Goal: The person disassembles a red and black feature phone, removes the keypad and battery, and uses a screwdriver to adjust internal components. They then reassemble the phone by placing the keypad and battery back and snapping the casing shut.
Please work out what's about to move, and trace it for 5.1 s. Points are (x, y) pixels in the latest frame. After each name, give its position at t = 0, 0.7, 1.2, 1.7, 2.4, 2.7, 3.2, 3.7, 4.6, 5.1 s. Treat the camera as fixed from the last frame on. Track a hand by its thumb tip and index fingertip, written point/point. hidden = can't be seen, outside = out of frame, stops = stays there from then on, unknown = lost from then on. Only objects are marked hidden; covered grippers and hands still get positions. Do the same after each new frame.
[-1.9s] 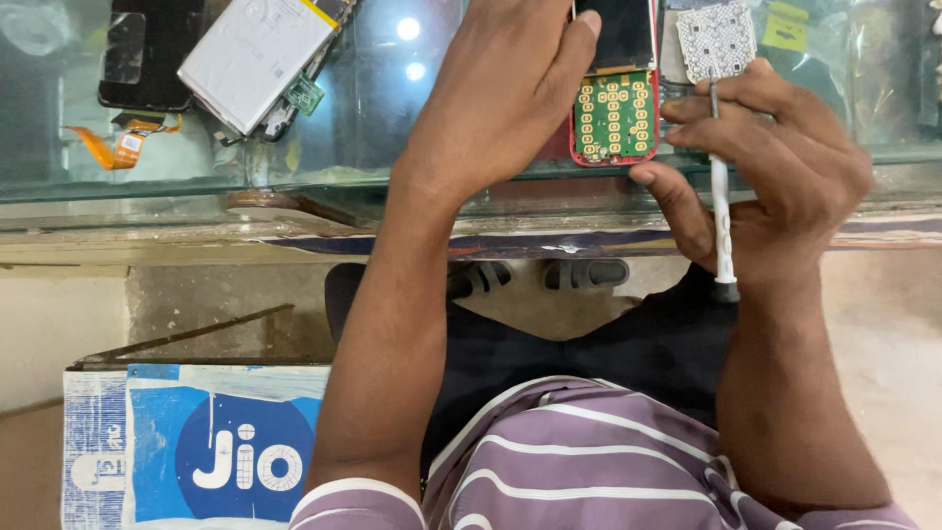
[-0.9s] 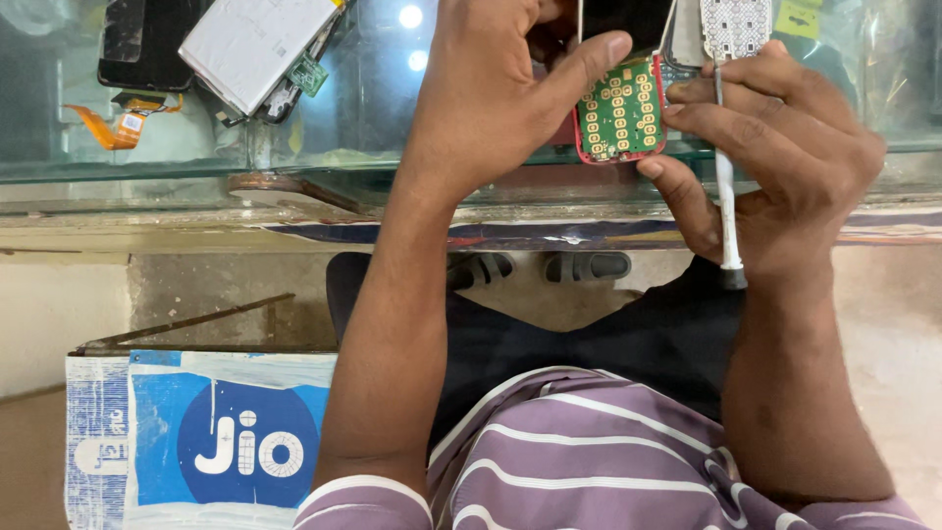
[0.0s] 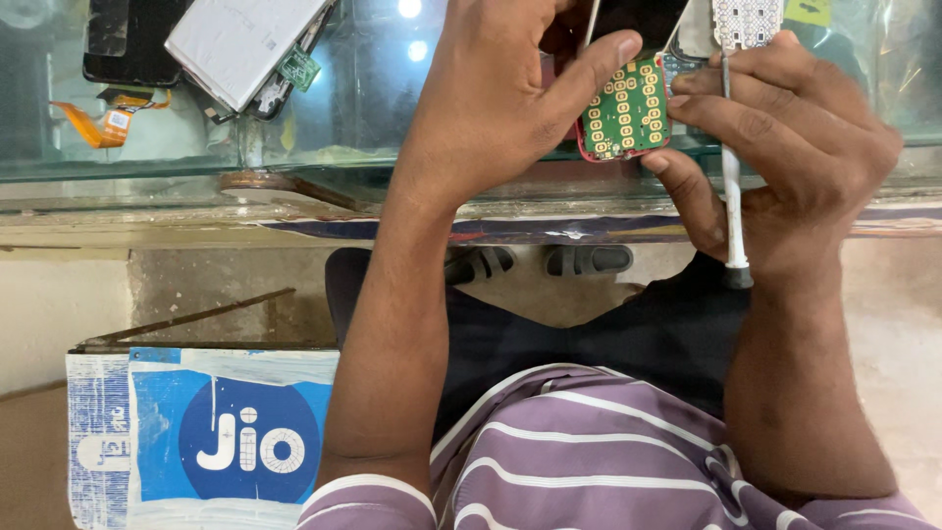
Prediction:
red feature phone body with green circuit board: (624, 82) (627, 94) (628, 105) (629, 115) (620, 95) (617, 92) (613, 82) (614, 81) (623, 83) (615, 122)
small phone LCD with white back: (639, 21) (659, 60) (662, 68) (670, 77) (663, 57) (660, 59) (657, 43) (660, 45) (672, 48) (660, 76)
left hand: (632, 45)/(583, 47) (631, 75)/(645, 20) (624, 90)/(640, 60) (607, 93)/(617, 46) (605, 70)/(602, 58) (603, 66)/(592, 49) (601, 54)/(583, 35) (596, 56)/(585, 33) (628, 65)/(616, 39) (607, 97)/(607, 43)
right hand: (666, 153)/(688, 115) (668, 160)/(692, 105) (659, 172)/(654, 131) (659, 174)/(666, 137) (660, 147)/(666, 118) (663, 129)/(671, 115) (674, 139)/(670, 127) (669, 151)/(676, 126) (666, 165)/(677, 130) (667, 153)/(682, 102)

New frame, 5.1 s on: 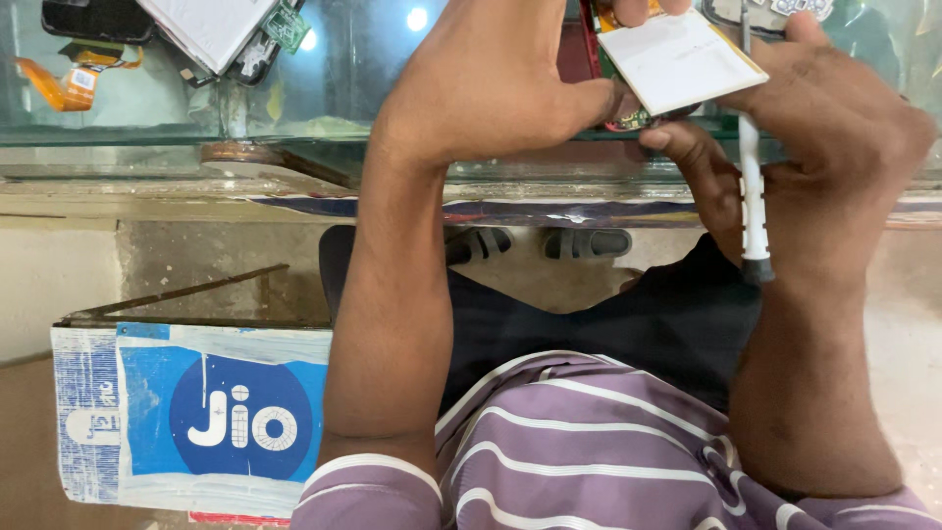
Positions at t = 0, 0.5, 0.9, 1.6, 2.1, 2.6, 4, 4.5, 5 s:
red feature phone body with green circuit board: (630, 109) (612, 83) (613, 69) (598, 56) (606, 52) (610, 53) stops
white precision screwdriver: (751, 159) (749, 161) (748, 157) (810, 239) (705, 242) (729, 241) (717, 240) (725, 237) (738, 235)
left hand: (622, 82)/(625, 23) (613, 82)/(624, 33) (623, 90)/(646, 15) (638, 77)/(653, 4) (635, 88)/outside (632, 88)/(657, 2) (635, 94)/(657, 13) (634, 93)/(657, 10) unknown
right hand: (682, 143)/(701, 88) (695, 146)/(696, 99) (672, 137)/(700, 80) (770, 181)/(791, 152) (675, 177)/(692, 188) (690, 167)/(707, 183) (677, 167)/(705, 190) (690, 167)/(712, 179) (694, 165)/(717, 178)

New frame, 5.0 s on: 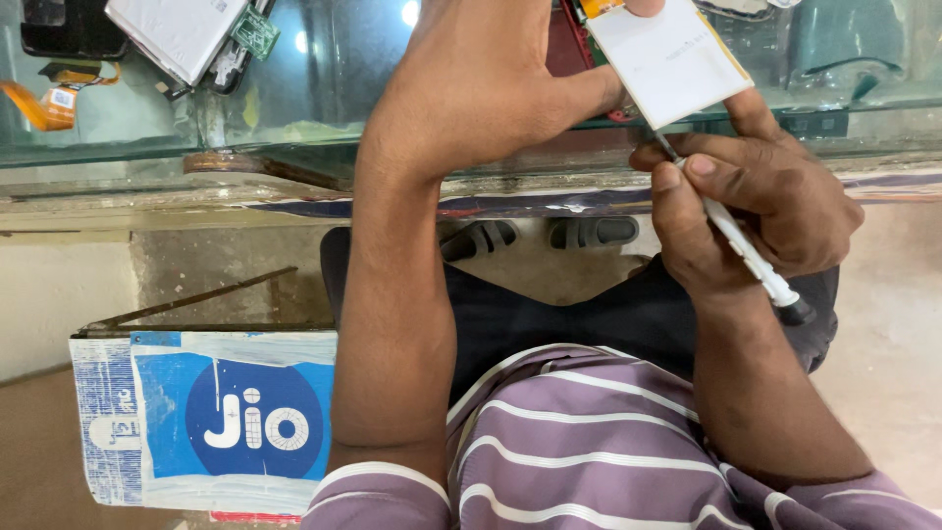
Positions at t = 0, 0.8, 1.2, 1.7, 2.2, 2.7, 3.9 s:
red feature phone body with green circuit board: (586, 39) (585, 35) (594, 3) (602, 6) (612, 9) (626, 20) (620, 24)
small phone LCD with white back: (664, 56) (658, 57) (657, 57) (633, 69) (652, 40) outside outside
white precision screwdriver: (723, 224) (728, 224) (719, 225) (753, 186) (821, 141) (759, 6) (771, 171)
right hand: (674, 152)/(699, 165) (681, 149)/(701, 165) (680, 164)/(700, 172) (661, 114)/(703, 108) (704, 44)/(735, 34) outside (702, 112)/(706, 88)

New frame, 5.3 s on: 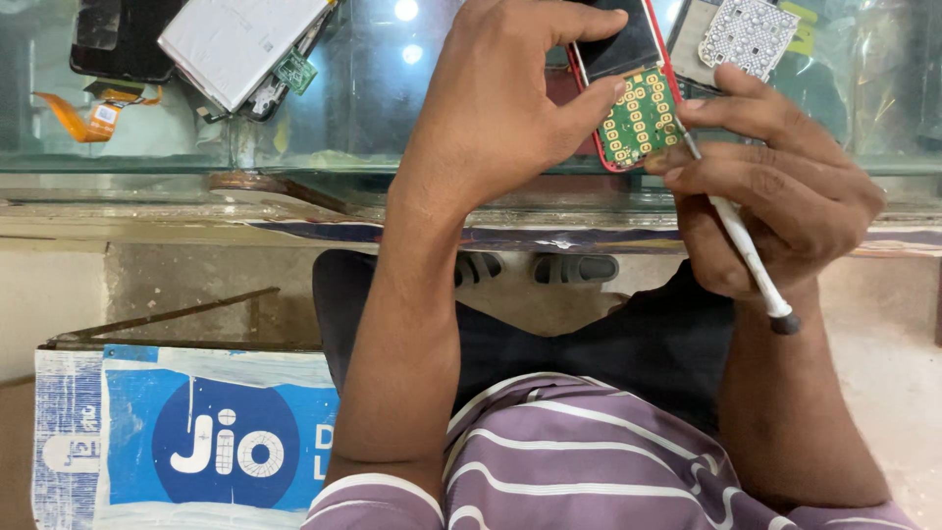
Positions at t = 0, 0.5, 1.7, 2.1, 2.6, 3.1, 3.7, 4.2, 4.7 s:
white precision screwdriver: (733, 224) (814, 215) (772, 246) (770, 249) (765, 250) (769, 252) (764, 254) (765, 254) (772, 250)
right hand: (708, 167)/(677, 172) (724, 173)/(734, 161) (697, 196)/(724, 183) (703, 197)/(742, 191) (706, 193)/(742, 194) (680, 216)/(691, 192) (697, 204)/(732, 197) (706, 202)/(740, 202) (708, 219)/(714, 199)

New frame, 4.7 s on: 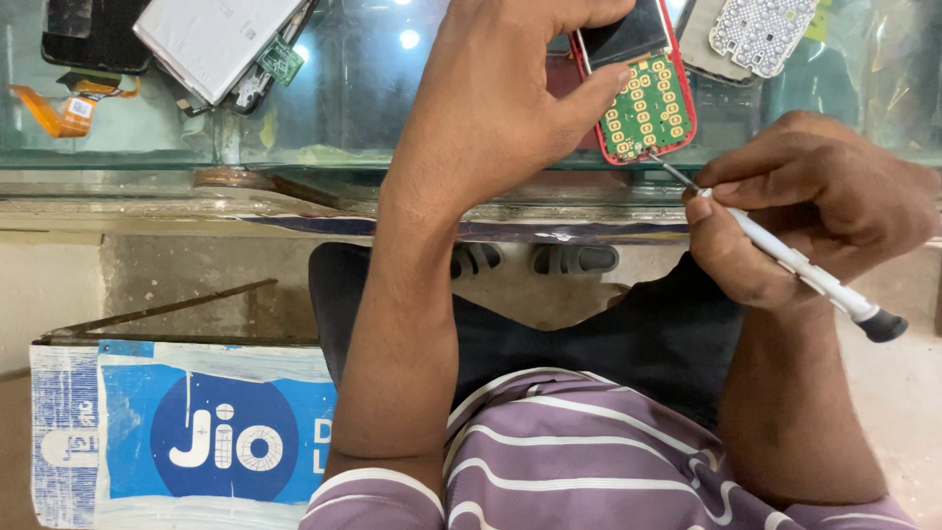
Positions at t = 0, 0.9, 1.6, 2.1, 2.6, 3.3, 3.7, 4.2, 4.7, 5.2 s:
small phone LCD with white back: (621, 31) (619, 32) (619, 34) (615, 31) (621, 33) (621, 34) (625, 20) (627, 26) (631, 22) (630, 13)
white precision screwdriver: (776, 247) (769, 243) (762, 247) (802, 222) (815, 197) (870, 183) (896, 115) (872, 104) (852, 89) outside
silver and white keypad dome sheet: (762, 31) (762, 31) (762, 31) (762, 31) (762, 31) (762, 31) (762, 31) (781, 54) (802, 40) outside
black phone front cover with keypad: (701, 32) (701, 32) (701, 32) (701, 32) (701, 32) (701, 32) (701, 32) (701, 32) outside outside
left hand: (627, 74)/(617, 5) (622, 72)/(614, 3) (625, 70)/(620, 0) (622, 74)/(614, 2) (629, 76)/(616, 3) (627, 78)/(617, 8) (622, 93)/(630, 18) (621, 95)/(626, 19) (627, 91)/(631, 2) (629, 88)/(624, 22)
right hand: (710, 215)/(716, 194) (687, 202)/(706, 191) (694, 187)/(730, 190) (708, 159)/(741, 179) (806, 128)/(781, 179) outside/(813, 152) (804, 81)/(828, 70) (762, 110)/(814, 79) (756, 77)/(857, 58) (901, 46)/outside

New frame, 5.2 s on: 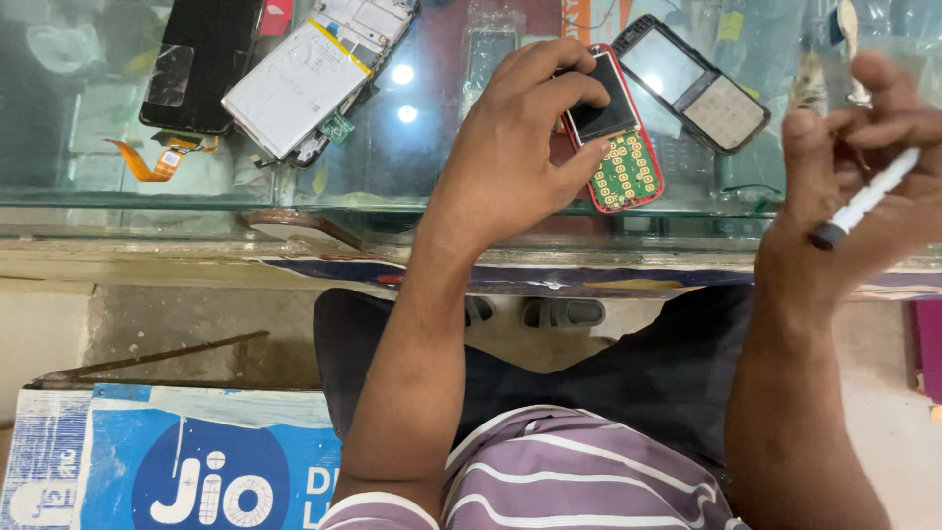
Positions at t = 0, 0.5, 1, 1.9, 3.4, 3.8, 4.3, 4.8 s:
white precision screwdriver: (880, 185) (761, 202) (712, 237) (678, 237) (685, 230) (785, 212) (705, 221) (706, 238)
silver and white keypad dome sheet: (808, 85) (647, 173) (639, 172) (613, 168) (619, 163) (668, 161) (620, 184) (618, 179)
left hand: (601, 151)/(595, 103) (599, 148)/(590, 107) (591, 128)/(592, 105) (598, 153)/(593, 106) (590, 131)/(596, 102) stops
right hand: (791, 126)/(849, 133) (687, 153)/(723, 172) (669, 222)/(657, 201) (625, 228)/(624, 196) (621, 188)/(631, 178) (701, 162)/(732, 174) (654, 190)/(648, 186) (631, 209)/(638, 194)

